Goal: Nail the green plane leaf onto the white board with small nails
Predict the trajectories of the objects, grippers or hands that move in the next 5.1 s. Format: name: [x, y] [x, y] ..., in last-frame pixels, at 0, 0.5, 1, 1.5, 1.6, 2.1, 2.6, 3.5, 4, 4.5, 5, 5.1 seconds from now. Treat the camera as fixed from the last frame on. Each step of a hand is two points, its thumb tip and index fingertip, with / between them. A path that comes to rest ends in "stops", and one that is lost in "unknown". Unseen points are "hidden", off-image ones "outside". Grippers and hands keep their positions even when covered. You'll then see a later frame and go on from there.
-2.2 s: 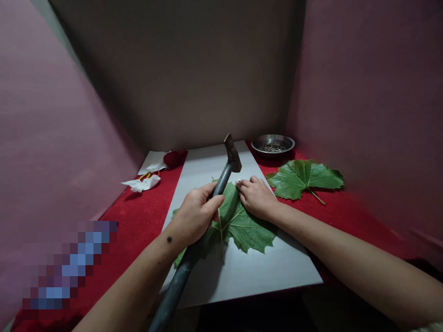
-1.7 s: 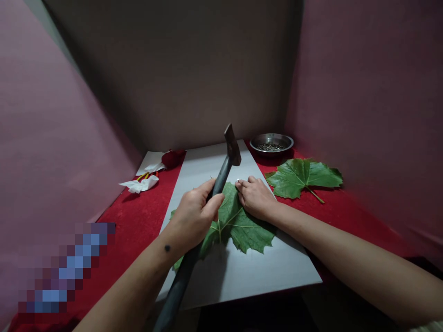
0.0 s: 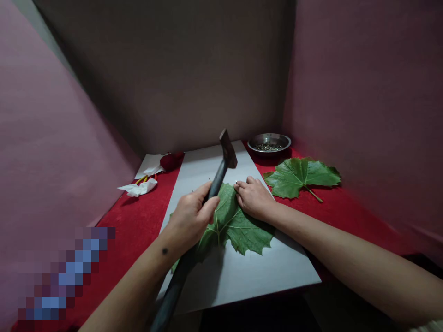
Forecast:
hammer with dark handle: [214, 190] [212, 193] [194, 202] [176, 213] [173, 218] [157, 230] [151, 233] [115, 233] [127, 227] [132, 228] stops
left hand: [223, 201]/[224, 204] [219, 201]/[220, 202] [203, 210]/[206, 211] [192, 220]/[196, 222] [189, 223]/[193, 225] [172, 236]/[184, 227] [161, 244]/[170, 232] [129, 237]/[135, 235] [141, 230]/[142, 234] stops
right hand: [236, 194]/[236, 190] [237, 194]/[236, 191] [237, 194]/[235, 193] [241, 195]/[239, 195] [240, 196]/[238, 195] [233, 215]/[226, 204] [224, 228]/[217, 214] [240, 218]/[231, 213] [216, 218]/[209, 202] [205, 214]/[207, 194] [204, 214]/[204, 196] [202, 215]/[203, 196]

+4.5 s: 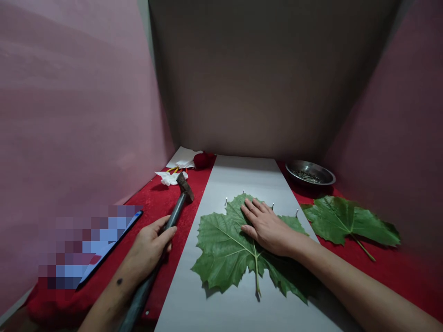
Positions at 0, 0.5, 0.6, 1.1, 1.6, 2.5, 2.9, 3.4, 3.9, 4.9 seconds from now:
hammer with dark handle: [173, 219] [173, 218] [173, 218] [173, 219] [173, 221] [204, 234] [163, 222] [172, 222] [169, 242] [169, 242]
left hand: [180, 227]/[178, 228] [179, 227]/[177, 228] [179, 227]/[177, 229] [179, 227]/[178, 226] [180, 230]/[179, 223] [211, 251]/[209, 252] [181, 216]/[180, 221] [181, 218]/[179, 223] [254, 237]/[255, 235] [120, 250]/[93, 228]
right hand: [241, 227]/[241, 206] [240, 227]/[238, 206] [239, 227]/[237, 206] [238, 230]/[235, 208] [237, 231]/[234, 208] [238, 236]/[245, 194] [237, 237]/[242, 196] [239, 234]/[242, 198] [258, 217]/[246, 196] [257, 215]/[242, 203]

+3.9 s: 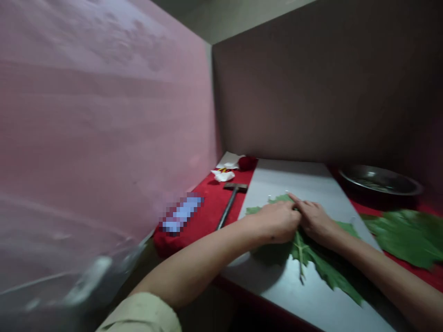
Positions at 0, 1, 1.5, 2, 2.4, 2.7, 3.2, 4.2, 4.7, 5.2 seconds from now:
left hand: [293, 225]/[294, 225] [190, 218]/[176, 201] [191, 213]/[180, 199] [190, 212]/[180, 199] [190, 211]/[181, 198] [190, 211]/[180, 198] [226, 207]/[223, 197] [225, 206]/[224, 198] [291, 222]/[297, 211] [296, 228]/[297, 217]
right hand: [298, 213]/[286, 193] [297, 210]/[282, 198] [329, 217]/[320, 195] [350, 216]/[348, 193] [354, 214]/[351, 192] [355, 213]/[352, 192] [363, 208]/[361, 190] [397, 190]/[384, 182] [371, 182]/[364, 180] [375, 176]/[372, 177]

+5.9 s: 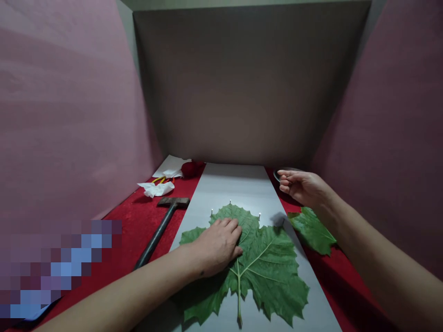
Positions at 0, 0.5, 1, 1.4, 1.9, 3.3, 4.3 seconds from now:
small metal nail: [279, 177] [263, 195] [249, 200] [243, 203] stops
left hand: [242, 251]/[241, 236] [242, 251]/[241, 236] [242, 250]/[241, 236] [242, 251]/[241, 237] [241, 251]/[242, 230] [244, 252]/[243, 223] [243, 252]/[243, 224]
right hand: [286, 180]/[281, 172] [269, 192]/[264, 195] [252, 199]/[249, 202] [247, 204]/[243, 205] [243, 204]/[240, 206] stops

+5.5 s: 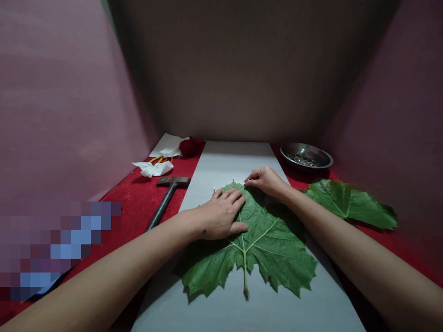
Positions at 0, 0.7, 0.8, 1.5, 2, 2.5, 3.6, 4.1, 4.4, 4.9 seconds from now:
hammer with dark handle: [162, 207] [162, 207] [162, 207] [162, 207] [162, 207] [162, 207] [191, 197] [229, 190] [226, 182] [218, 181]
left hand: [249, 229]/[248, 201] [249, 228]/[247, 201] [249, 228]/[247, 200] [250, 227]/[248, 201] [249, 228]/[249, 200] [236, 214]/[240, 192] [210, 200]/[204, 193] [230, 198]/[238, 175] [231, 192]/[239, 167] [226, 188]/[231, 165]

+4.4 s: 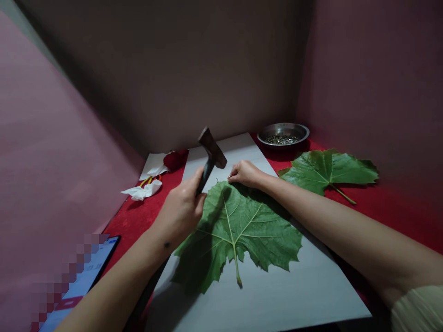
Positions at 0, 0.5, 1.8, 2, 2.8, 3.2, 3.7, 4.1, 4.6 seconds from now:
hammer with dark handle: [200, 186] [191, 188] [210, 191] [206, 187] [205, 187] [204, 186] [195, 182] [189, 178] [188, 183]
left hand: [206, 194]/[210, 168] [199, 192]/[201, 168] [211, 198]/[213, 173] [209, 194]/[213, 168] [208, 194]/[211, 168] [210, 193]/[213, 167] [207, 190]/[208, 160] [203, 185]/[202, 155] [196, 187]/[194, 160]

